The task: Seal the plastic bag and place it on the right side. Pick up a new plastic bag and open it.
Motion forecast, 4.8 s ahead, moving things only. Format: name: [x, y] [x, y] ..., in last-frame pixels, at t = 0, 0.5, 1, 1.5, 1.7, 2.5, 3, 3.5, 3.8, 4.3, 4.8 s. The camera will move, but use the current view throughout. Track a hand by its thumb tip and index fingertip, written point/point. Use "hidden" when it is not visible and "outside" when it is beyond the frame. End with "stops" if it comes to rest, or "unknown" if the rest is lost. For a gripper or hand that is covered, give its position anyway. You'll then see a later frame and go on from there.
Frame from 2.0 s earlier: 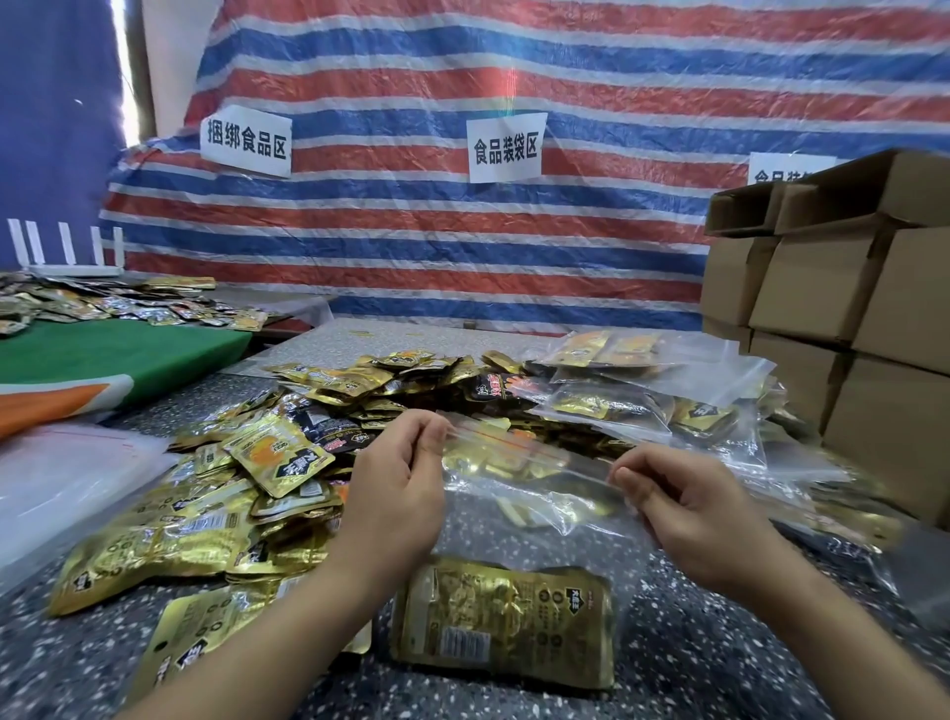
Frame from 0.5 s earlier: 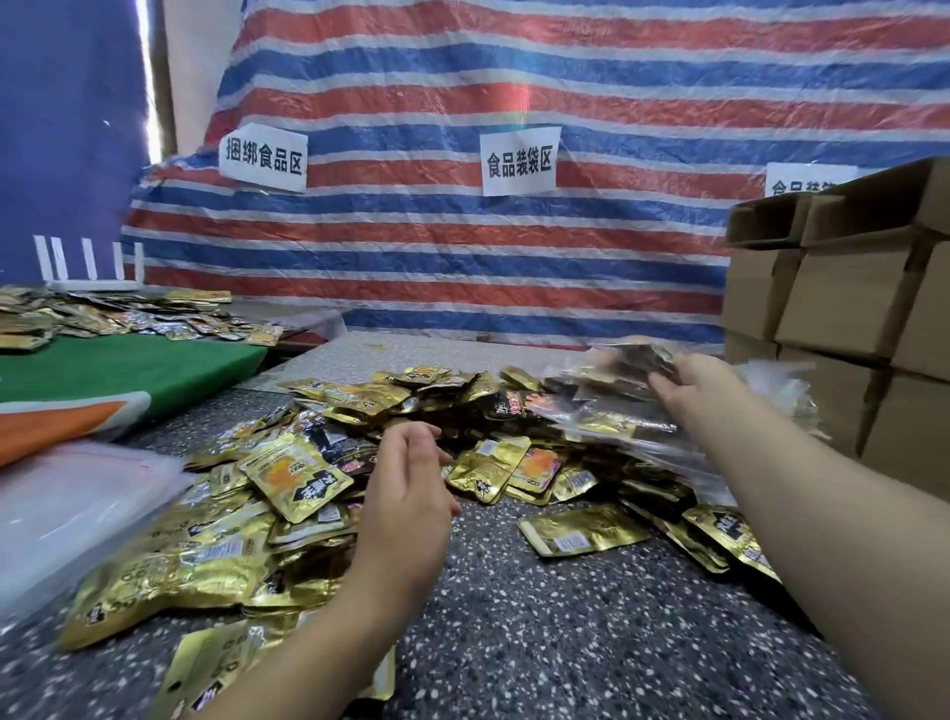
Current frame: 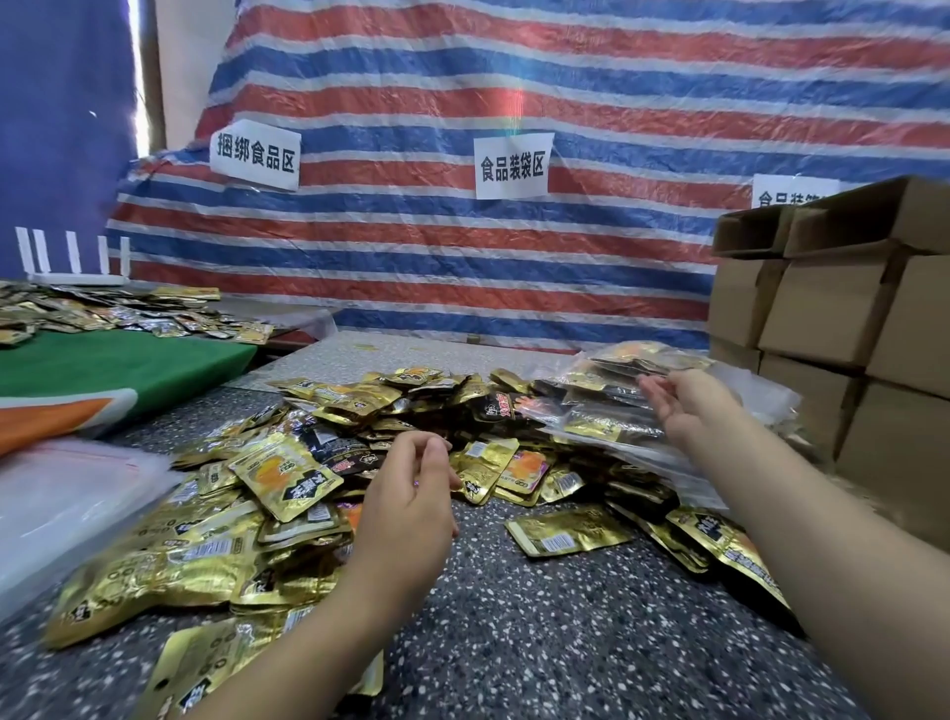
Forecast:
clear zip bag: hidden hidden hidden hidden hidden [114, 485] [377, 471] [454, 493] [443, 510] [534, 540] [597, 453]
left hand: [440, 437]/[461, 455] [472, 454]/[445, 531] [474, 455]/[458, 515] [209, 404]/[208, 411] [147, 462]/[99, 471] [94, 483]/[90, 511] [437, 453]/[458, 439] [521, 554]/[555, 548] [528, 573]/[560, 554] [555, 595]/[554, 558] [521, 519]/[518, 487]
right hand: [654, 382]/[651, 385] [588, 455]/[579, 487] [537, 512]/[534, 545] [537, 504]/[540, 585] [531, 507]/[539, 587] [522, 516]/[526, 588] [541, 505]/[528, 558] [576, 495]/[555, 556] [573, 503]/[561, 556] [581, 531]/[568, 546] [565, 498]/[563, 510]

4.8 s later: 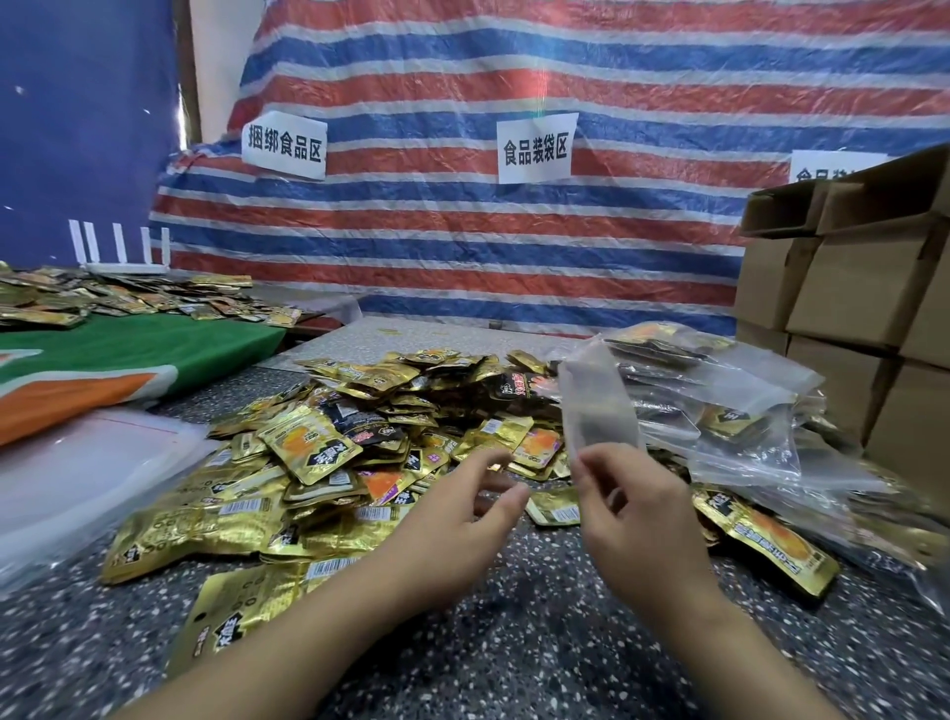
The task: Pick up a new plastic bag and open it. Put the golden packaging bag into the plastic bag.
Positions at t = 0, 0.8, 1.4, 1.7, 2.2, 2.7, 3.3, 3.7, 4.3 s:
clear zip bag: [601, 423] [585, 496] [590, 497] [606, 503] [674, 551] [610, 579] [561, 598] [562, 604] [567, 624]
left hand: [526, 484]/[525, 455] [561, 547]/[525, 547] [543, 531]/[542, 557] [507, 480]/[510, 515] [588, 567]/[588, 520] [523, 498]/[510, 522] [490, 469]/[458, 519] [486, 480]/[471, 520] [502, 493]/[493, 524]
right hand: [570, 465]/[568, 477] [522, 511]/[522, 523] [528, 518]/[536, 527] [573, 483]/[590, 505] [593, 481]/[609, 511] [634, 473]/[643, 493] [591, 490]/[575, 516] [664, 464]/[677, 514] [701, 532]/[713, 500]

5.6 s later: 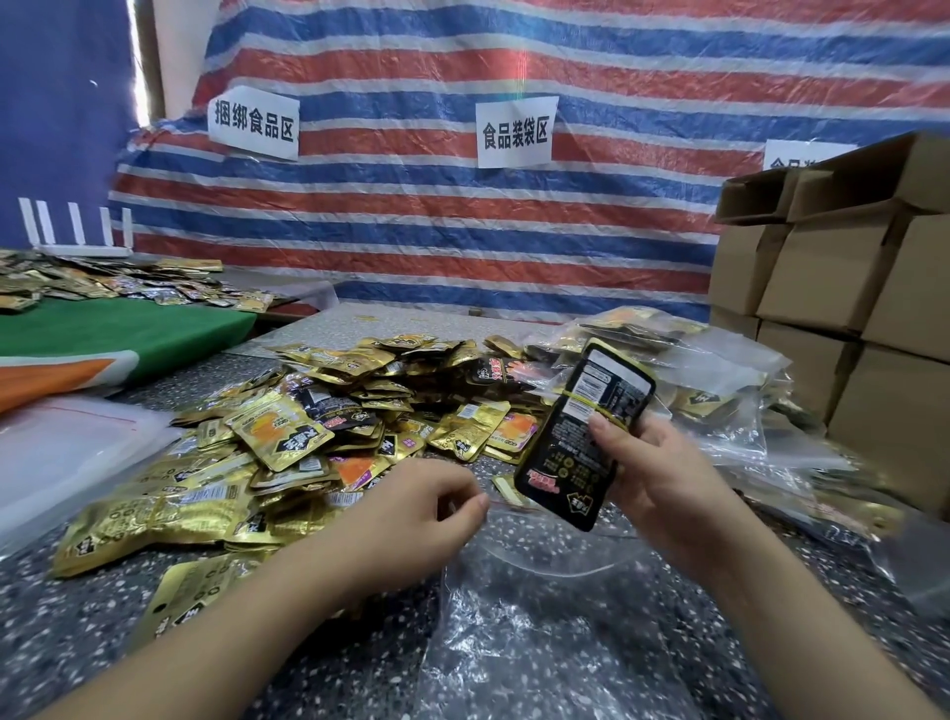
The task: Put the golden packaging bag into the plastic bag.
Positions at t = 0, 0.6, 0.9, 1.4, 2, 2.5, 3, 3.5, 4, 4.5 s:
clear zip bag: [546, 624] [538, 616] [538, 608] [505, 598] [493, 603] [489, 590] [476, 533] [493, 503] [480, 524] [480, 522]
black and gold snack packet bundle: [585, 434] [568, 452] [559, 498] [557, 519] [534, 573] [492, 617] [472, 545] [477, 586] [471, 594] [463, 596]
left hand: [489, 497]/[478, 525] [489, 488]/[478, 522] [482, 461]/[468, 504] [472, 455]/[482, 466] [481, 451]/[492, 457] [484, 472]/[484, 467] [444, 421]/[459, 437] [426, 386]/[455, 397] [441, 407]/[449, 416] [420, 400]/[442, 422]
right hand: [591, 429]/[575, 416] [557, 455]/[560, 421] [546, 489]/[534, 464] [541, 500]/[531, 467] [520, 501]/[523, 516] [534, 494]/[538, 503] [530, 489]/[528, 505] [556, 438]/[550, 437] [531, 484]/[529, 478] [648, 482]/[642, 481]

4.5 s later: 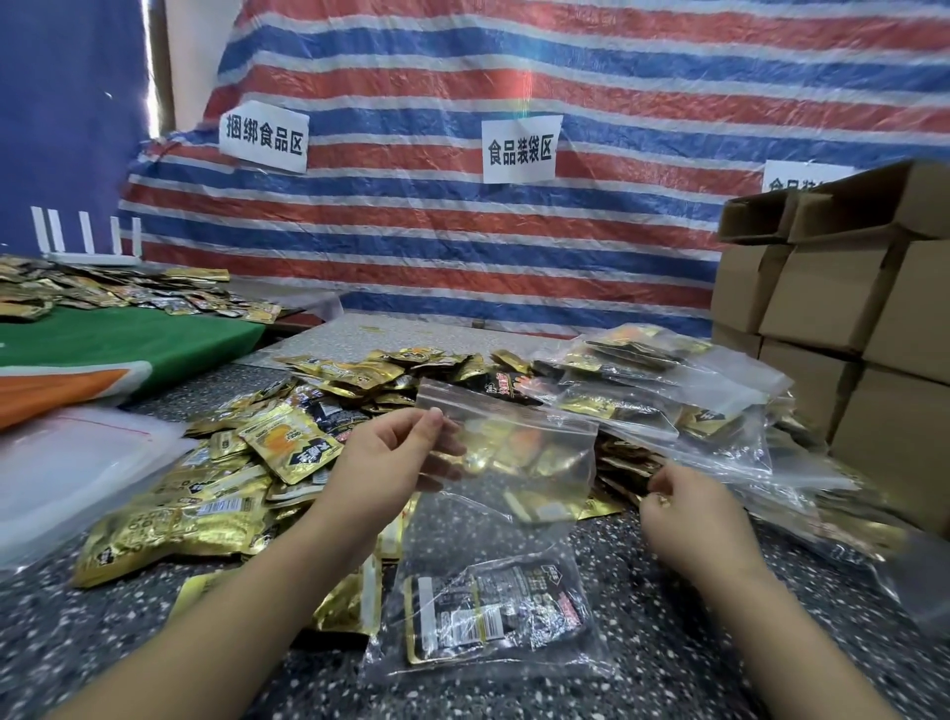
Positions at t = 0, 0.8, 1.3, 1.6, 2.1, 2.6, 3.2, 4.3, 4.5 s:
clear zip bag: [493, 537] [494, 536] [497, 538] [495, 536] [497, 541] [501, 546] [500, 551] [493, 556] [492, 557]
gold snack packet bundle: [682, 513] [663, 511] [645, 515] [596, 531] [626, 482] [688, 422] [660, 401] [548, 473] [550, 485]
left hand: [435, 416]/[457, 438] [441, 419]/[463, 442] [441, 420]/[463, 444] [437, 418]/[460, 429] [446, 424]/[462, 440] [467, 434]/[477, 453] [488, 452]/[492, 469] [481, 434]/[512, 454] [481, 435]/[511, 451]
right hand: [655, 498]/[649, 498] [633, 514]/[679, 494] [637, 531]/[663, 513] [587, 560]/[603, 506] [610, 490]/[617, 501] [694, 402]/[663, 401] [665, 409]/[647, 376] [548, 475]/[535, 441] [549, 486]/[536, 450]

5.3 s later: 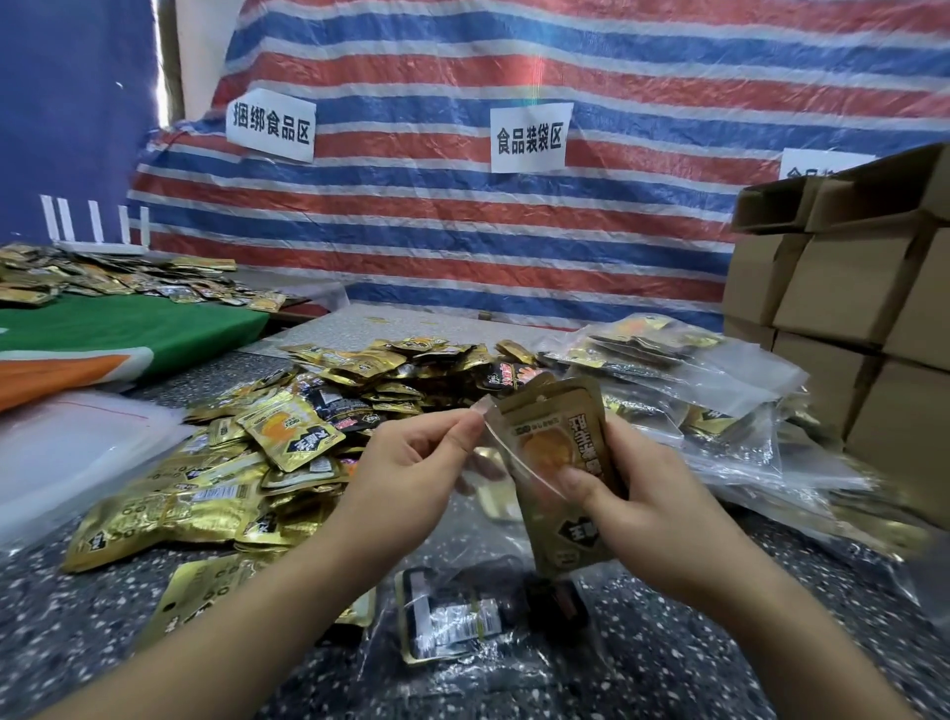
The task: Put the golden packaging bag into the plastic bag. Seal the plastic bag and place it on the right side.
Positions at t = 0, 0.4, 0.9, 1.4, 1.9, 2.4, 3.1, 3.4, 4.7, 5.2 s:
clear zip bag: [493, 552] [487, 559] [483, 547] [489, 533] [505, 533] [520, 518] [520, 531] [546, 499] [493, 525] [506, 518]
black and gold snack packet bundle: [491, 612] [488, 612] [474, 614] [471, 613] [483, 637] [505, 666] [526, 675] [558, 644] [573, 599] [584, 601]
gold snack packet bundle: [561, 475] [520, 508] [494, 528] [489, 509] [508, 518] [500, 574] [514, 594] [544, 567] [488, 569] [504, 565]
left hand: [483, 415]/[520, 425] [489, 422]/[522, 430] [457, 397]/[489, 429] [422, 374]/[466, 401] [455, 398]/[487, 443] [446, 382]/[495, 418] [470, 382]/[495, 400] [492, 327]/[521, 353] [454, 383]/[474, 407] [462, 377]/[478, 399]
right hand: [554, 468]/[543, 449] [519, 500]/[532, 489] [552, 472]/[533, 481] [548, 459]/[530, 479] [578, 425]/[569, 468] [566, 439]/[548, 436] [615, 404]/[571, 422] [655, 376]/[617, 377] [458, 402]/[475, 425] [465, 386]/[494, 413]

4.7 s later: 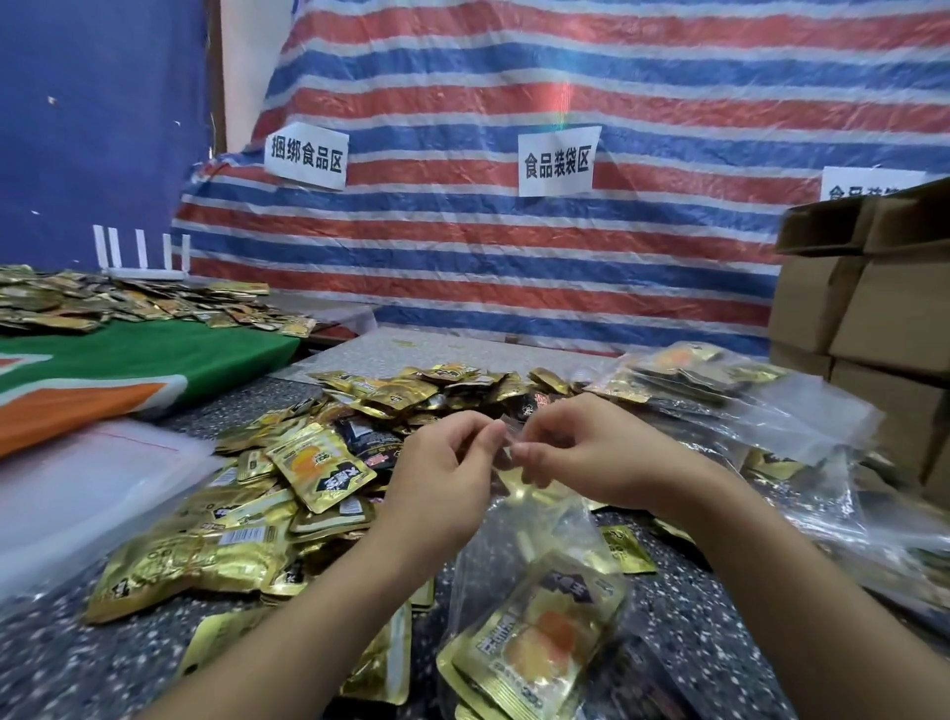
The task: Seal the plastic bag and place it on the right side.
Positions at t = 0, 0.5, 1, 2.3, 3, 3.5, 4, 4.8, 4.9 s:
clear zip bag: [542, 586] [557, 580] [550, 583] [554, 575] [552, 564] [547, 565] [544, 560] [501, 500] [499, 503]
black and gold snack packet bundle: [638, 683] [653, 688] [639, 695] [644, 696] [636, 694] [625, 694] [624, 698] [529, 655] [527, 656]
gold snack packet bundle: [537, 638] [557, 636] [547, 635] [554, 627] [552, 629] [548, 628] [545, 623] [491, 580] [488, 581]
left hand: [496, 423]/[518, 450] [506, 417]/[523, 441] [503, 419]/[519, 444] [506, 395]/[517, 437] [491, 383]/[508, 419] [510, 391]/[529, 427] [489, 368]/[513, 392] [421, 327]/[444, 354] [419, 329]/[442, 356]
right hand: [500, 444]/[519, 470] [509, 428]/[541, 458] [507, 428]/[524, 448] [501, 408]/[519, 434] [521, 408]/[538, 431] [517, 406]/[531, 435] [507, 389]/[530, 419] [588, 372]/[605, 389] [585, 379]/[608, 396]

